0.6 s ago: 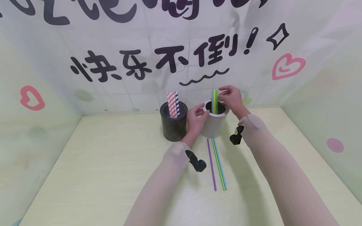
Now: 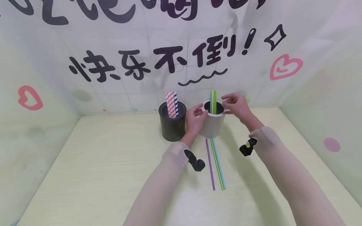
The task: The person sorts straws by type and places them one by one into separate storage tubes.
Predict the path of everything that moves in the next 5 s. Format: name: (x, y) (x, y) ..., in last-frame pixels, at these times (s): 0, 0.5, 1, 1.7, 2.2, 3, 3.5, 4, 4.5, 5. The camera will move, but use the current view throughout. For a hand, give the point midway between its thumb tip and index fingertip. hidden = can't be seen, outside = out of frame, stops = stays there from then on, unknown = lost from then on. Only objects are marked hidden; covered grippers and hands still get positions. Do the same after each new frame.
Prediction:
blue straw: (219, 163) (219, 163) (219, 163) (219, 163) (219, 163) (222, 163) (224, 163) (229, 151) (233, 126) (234, 99)
right hand: (217, 101) (221, 116) (215, 134) (210, 141) (210, 141) (210, 142) (212, 140) (222, 127) (229, 102) (231, 74)

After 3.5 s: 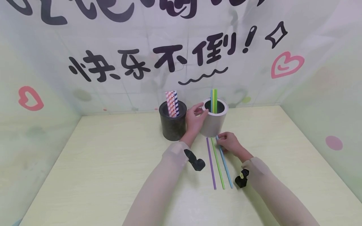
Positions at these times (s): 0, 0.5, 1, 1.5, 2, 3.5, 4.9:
blue straw: (225, 162) (230, 150) (234, 125) (234, 98) (228, 79) (219, 102) (218, 102)
right hand: (213, 139) (222, 126) (229, 101) (232, 73) (227, 55) (215, 93) (221, 115)

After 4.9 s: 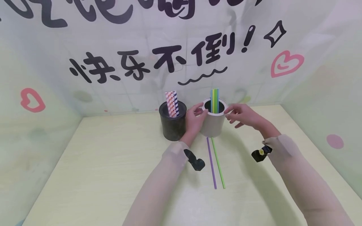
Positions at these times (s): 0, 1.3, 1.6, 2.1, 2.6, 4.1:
green straw: (218, 163) (218, 163) (218, 163) (221, 163) (220, 164) (233, 120)
right hand: (221, 115) (209, 142) (208, 143) (208, 143) (209, 144) (232, 101)

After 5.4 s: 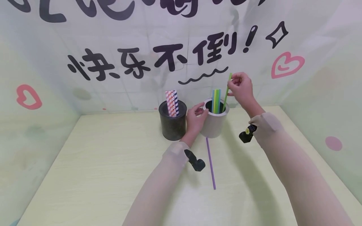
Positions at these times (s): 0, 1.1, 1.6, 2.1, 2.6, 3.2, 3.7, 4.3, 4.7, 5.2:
green straw: (227, 94) (221, 102) stops
right hand: (225, 81) (218, 97) (217, 98) (220, 109) (217, 126) (207, 140) (203, 143) (203, 144) stops

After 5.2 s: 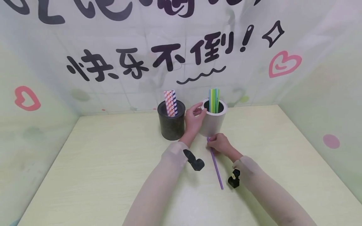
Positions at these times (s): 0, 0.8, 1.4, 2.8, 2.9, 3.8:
purple straw: (215, 163) (220, 147) (228, 121) (225, 94) (223, 95) (219, 100)
right hand: (204, 145) (213, 126) (225, 101) (222, 83) (220, 86) (215, 97)

